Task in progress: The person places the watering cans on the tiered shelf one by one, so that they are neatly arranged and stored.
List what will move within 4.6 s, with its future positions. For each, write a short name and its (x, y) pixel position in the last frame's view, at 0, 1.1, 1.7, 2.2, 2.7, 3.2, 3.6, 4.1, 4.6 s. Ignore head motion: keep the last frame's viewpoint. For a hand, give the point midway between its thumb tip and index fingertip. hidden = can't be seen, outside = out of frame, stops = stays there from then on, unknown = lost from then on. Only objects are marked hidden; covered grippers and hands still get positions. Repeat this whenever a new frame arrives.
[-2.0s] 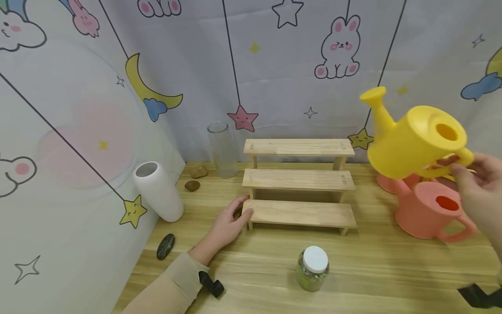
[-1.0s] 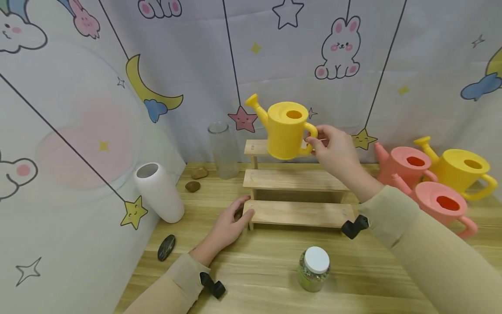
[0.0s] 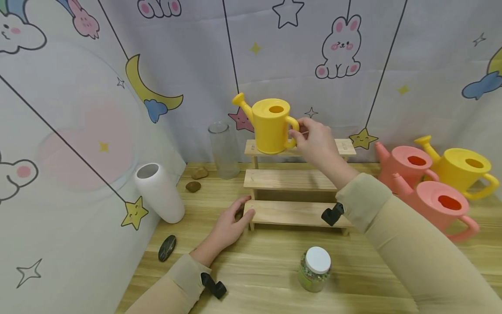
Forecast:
pink watering can: (437, 206) (437, 206) (437, 206) (437, 206) (437, 206) (437, 206) (438, 214) (435, 210) (430, 169)
right hand: (290, 131) (316, 139) (410, 174) (470, 194) (465, 213) (453, 229) (452, 231) (452, 228) (446, 194)

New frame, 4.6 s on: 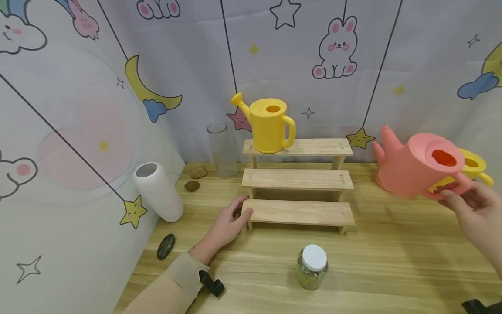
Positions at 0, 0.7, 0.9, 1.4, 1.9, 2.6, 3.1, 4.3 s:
pink watering can: (420, 166) (360, 130) (347, 128) (330, 123) (322, 124) stops
right hand: (441, 192) (381, 154) (369, 148) (350, 139) (341, 138) (340, 137) (348, 137) (487, 185)

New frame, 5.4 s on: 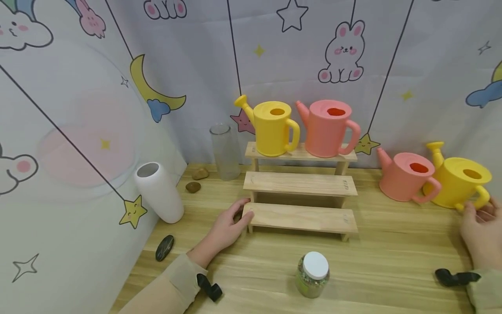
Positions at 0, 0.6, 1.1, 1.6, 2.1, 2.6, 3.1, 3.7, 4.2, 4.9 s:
yellow watering can: (457, 182) (461, 183) (490, 162) (459, 131) (338, 148) (275, 168) (268, 170) stops
right hand: (479, 200) (480, 204) (497, 192) (466, 165) (357, 179) (300, 185) (290, 185) (285, 186) (285, 186) (346, 177)

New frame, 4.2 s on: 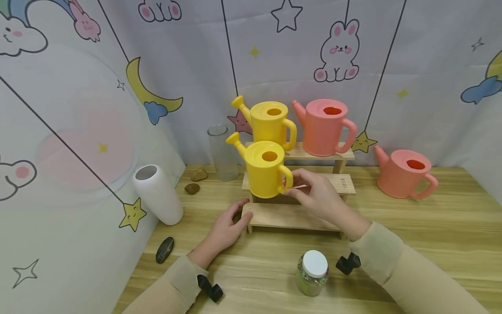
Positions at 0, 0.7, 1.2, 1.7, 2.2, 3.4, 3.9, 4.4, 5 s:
pink watering can: (403, 174) (403, 174) (403, 174) (403, 174) (403, 174) (416, 162) (414, 140) (369, 154) (337, 171)
right hand: (283, 186) (343, 175) (402, 175) (437, 183) (427, 184) (419, 187) (419, 175) (388, 190) (354, 190)

